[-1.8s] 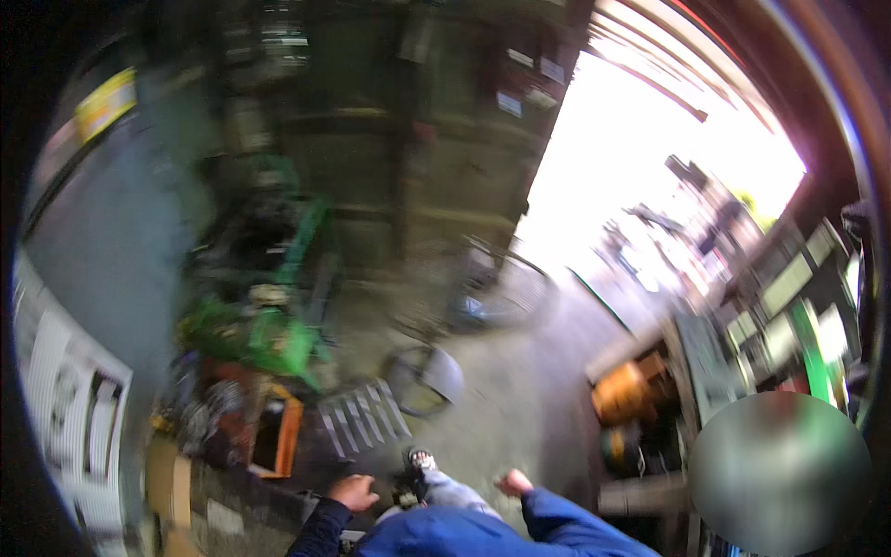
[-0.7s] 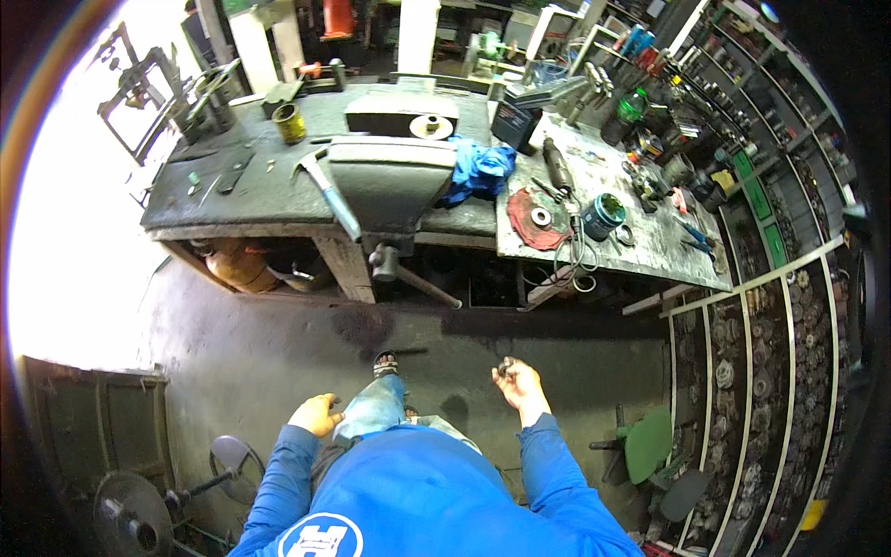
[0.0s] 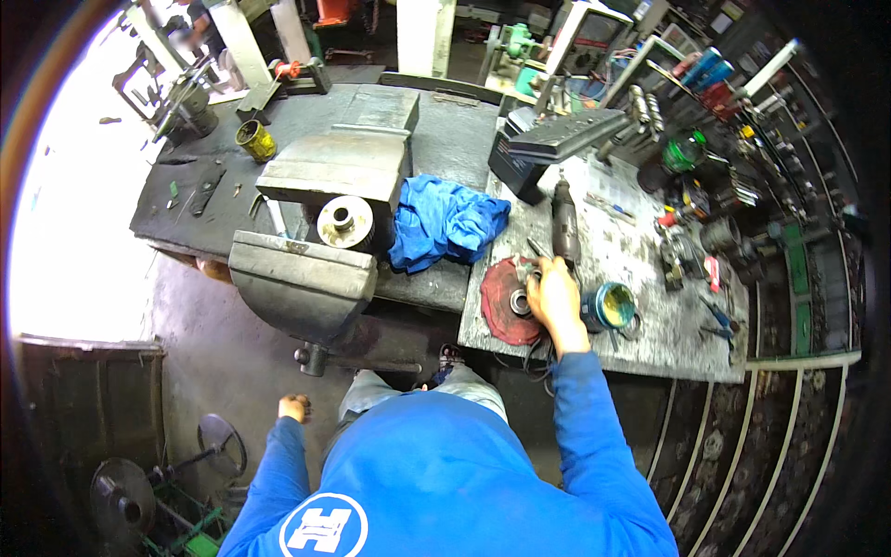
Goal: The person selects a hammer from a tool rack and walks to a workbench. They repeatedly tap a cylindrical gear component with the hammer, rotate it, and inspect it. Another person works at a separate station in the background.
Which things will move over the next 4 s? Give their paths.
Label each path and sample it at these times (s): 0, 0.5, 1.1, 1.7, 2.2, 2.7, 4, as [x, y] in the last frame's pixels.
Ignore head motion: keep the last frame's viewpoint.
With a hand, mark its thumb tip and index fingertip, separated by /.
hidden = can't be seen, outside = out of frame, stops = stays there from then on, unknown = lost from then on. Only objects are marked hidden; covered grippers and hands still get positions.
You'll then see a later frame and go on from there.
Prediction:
claw hammer with blue grip: [276, 219] [276, 219] [276, 219] [276, 219] [276, 219] [286, 233] [587, 210]
steel ball bearing: [522, 302] [506, 276] [340, 210] stops
left hand: [303, 395]/[306, 397] [336, 441]/[336, 443] [317, 416]/[316, 415] [250, 329]/[237, 313] [236, 243]/[206, 219] [299, 282]/[307, 290] [331, 297]/[294, 257]
right hand: [529, 280]/[537, 265] [504, 295]/[508, 265] [370, 229]/[342, 194] [431, 264]/[438, 201] [413, 372]/[412, 358] [424, 374]/[444, 368] [532, 201]/[535, 180]

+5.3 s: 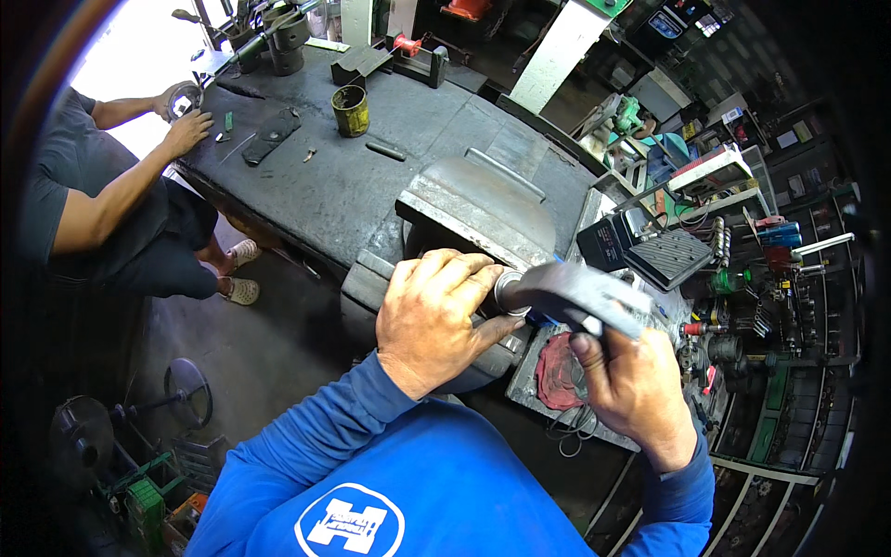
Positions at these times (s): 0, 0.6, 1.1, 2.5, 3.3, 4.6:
claw hammer with blue grip: [592, 309] [601, 291] [586, 311] [594, 313] [588, 326] [590, 312]
left hand: [510, 323]/[495, 269] [505, 325]/[496, 271] [507, 324]/[493, 269] [504, 324]/[494, 269] [500, 323]/[494, 269] [491, 323]/[488, 280]
right hand: [577, 338]/[585, 324] [584, 316]/[591, 300] [567, 340]/[575, 323] [574, 334]/[583, 318] [571, 348]/[581, 335] [568, 333]/[578, 315]

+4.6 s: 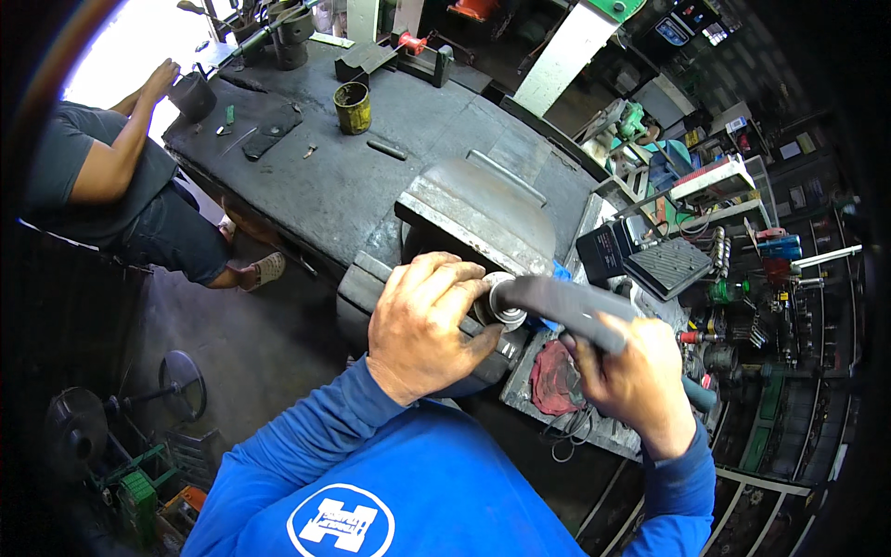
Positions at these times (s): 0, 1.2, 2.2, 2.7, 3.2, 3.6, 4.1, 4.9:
claw hammer with blue grip: [588, 320] [599, 303] [580, 289] [598, 307] [601, 279] [614, 378] [565, 320] [556, 344]
steel vise handle bar: hidden hidden hidden hidden hidden hidden [474, 441] [382, 362]
left hand: [488, 328]/[486, 285] [488, 325]/[489, 285] [486, 323]/[485, 286] [485, 321]/[482, 285] [477, 316]/[474, 283] [464, 317]/[468, 275] [478, 438]/[493, 420] [428, 392]/[419, 384]
right hand: [565, 341]/[575, 324] [584, 328]/[589, 303] [566, 321]/[580, 305] [577, 329]/[587, 305] [569, 301]/[583, 289] [585, 393]/[594, 377] [557, 334]/[575, 311] [495, 279]/[472, 288]

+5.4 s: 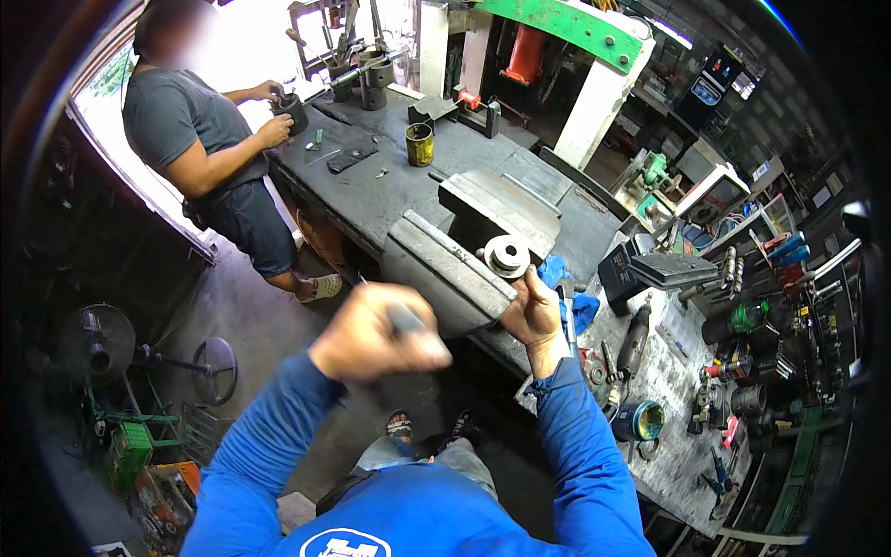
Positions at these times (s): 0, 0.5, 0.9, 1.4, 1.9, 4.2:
cylindrical steel gear: [507, 258] [511, 258] [539, 266] [503, 244] [511, 245] [534, 241]
steel vise handle bar: [404, 323] [437, 386] [369, 297] [455, 396] [335, 307] [339, 272]
grey sliding vise jaw: [441, 276] [471, 289] [437, 281] [470, 284] [469, 283] [446, 278]
left hand: [431, 347]/[425, 332] [429, 416]/[444, 413] [386, 372]/[424, 314] [457, 404]/[481, 397] [345, 303]/[354, 284] [374, 337]/[387, 300]
right hand: [533, 264]/[495, 246] [551, 266]/[517, 253] [543, 277]/[557, 254] [521, 275]/[524, 221] [530, 272]/[530, 220] [553, 274]/[546, 212]

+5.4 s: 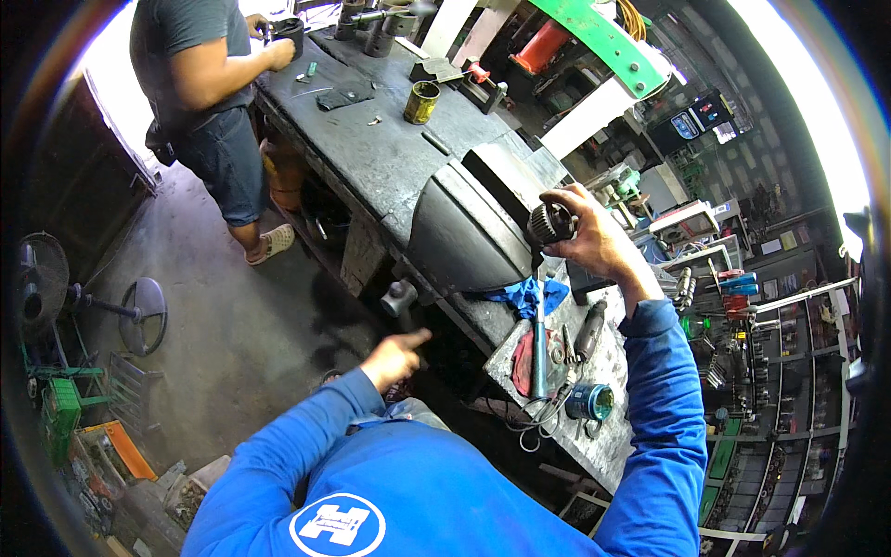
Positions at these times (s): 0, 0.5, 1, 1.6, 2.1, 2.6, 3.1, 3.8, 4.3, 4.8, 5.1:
cylindrical steel gear: [551, 223] [548, 222] [548, 222] [526, 219] [500, 211] [497, 207] [515, 226] [531, 227] stops
steel vise handle bar: [365, 317] [341, 256] [493, 303] [493, 303] [493, 303] [493, 303] hidden hidden [354, 325] [324, 249] [363, 222]
grey sliding vise jaw: [464, 234] [465, 232] [467, 231] [467, 231] [467, 231] [467, 231] [467, 231] [467, 231] [439, 255] [448, 243] [503, 208]
left hand: [410, 361]/[427, 334] [333, 302]/[338, 287] [341, 298]/[340, 275] [529, 254]/[524, 183] [517, 240]/[503, 178] [516, 235]/[500, 174] [517, 257]/[514, 191] [312, 285]/[294, 285] [355, 302]/[364, 308] [291, 185]/[293, 194] [398, 210]/[408, 207]
right hand: [548, 251]/[542, 197] [545, 250]/[543, 196] [530, 249]/[558, 185] [532, 368]/[536, 347] [526, 370]/[529, 352] [546, 372]/[552, 358] [554, 324]/[564, 307] [508, 252]/[545, 212] stops

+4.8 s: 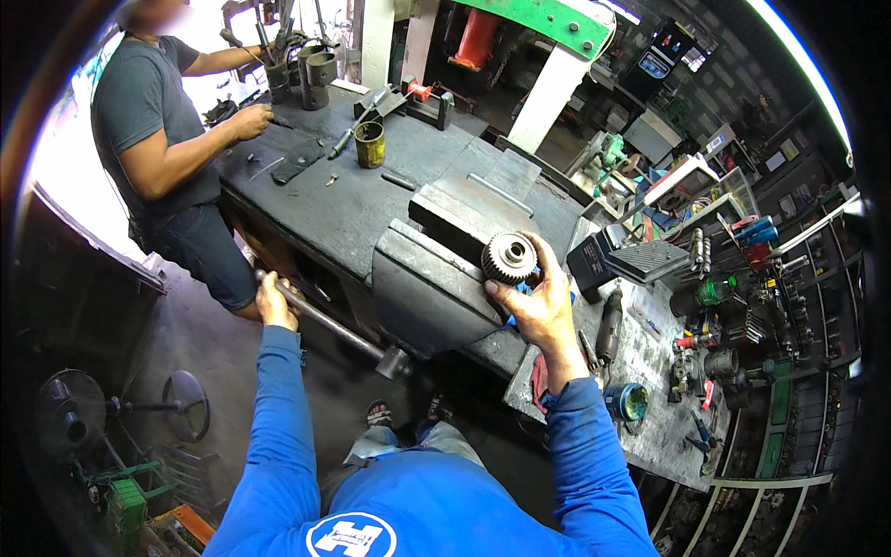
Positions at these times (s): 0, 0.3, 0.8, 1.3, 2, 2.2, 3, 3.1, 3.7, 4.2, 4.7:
cylindrical steel gear: [510, 259] [508, 258] [504, 259] [501, 255] [478, 252] [474, 250] [476, 256] [485, 257] [508, 259] stops
steel ball bearing: [577, 364] [577, 364] [577, 364] [577, 364] [577, 364] [577, 364] [577, 364] [577, 364] [546, 270] [520, 255] [511, 257]
steel vise handle bar: [323, 319] [327, 313] [403, 398] [311, 314] [452, 370] [452, 370] hidden hidden hidden hidden hidden
grey sliding vise jaw: [432, 290] [436, 282] [411, 293] [412, 288] [386, 299] stops
left hand: [271, 271]/[276, 279] [333, 318]/[349, 303] [407, 371]/[413, 372] [264, 272]/[279, 272] [421, 278]/[388, 207] [505, 286]/[473, 204] [492, 284]/[467, 211] [502, 292]/[470, 206] [493, 301]/[470, 205] [506, 296]/[496, 219] [519, 285]/[509, 236]
right hand: [487, 290]/[519, 236] [486, 290]/[516, 236] [483, 292]/[518, 234] [479, 291]/[513, 234] [545, 394]/[545, 373] [537, 391]/[535, 372] [572, 388]/[575, 383] [573, 381]/[578, 379] [554, 305]/[552, 283] [539, 282]/[537, 249] [553, 367]/[566, 352]

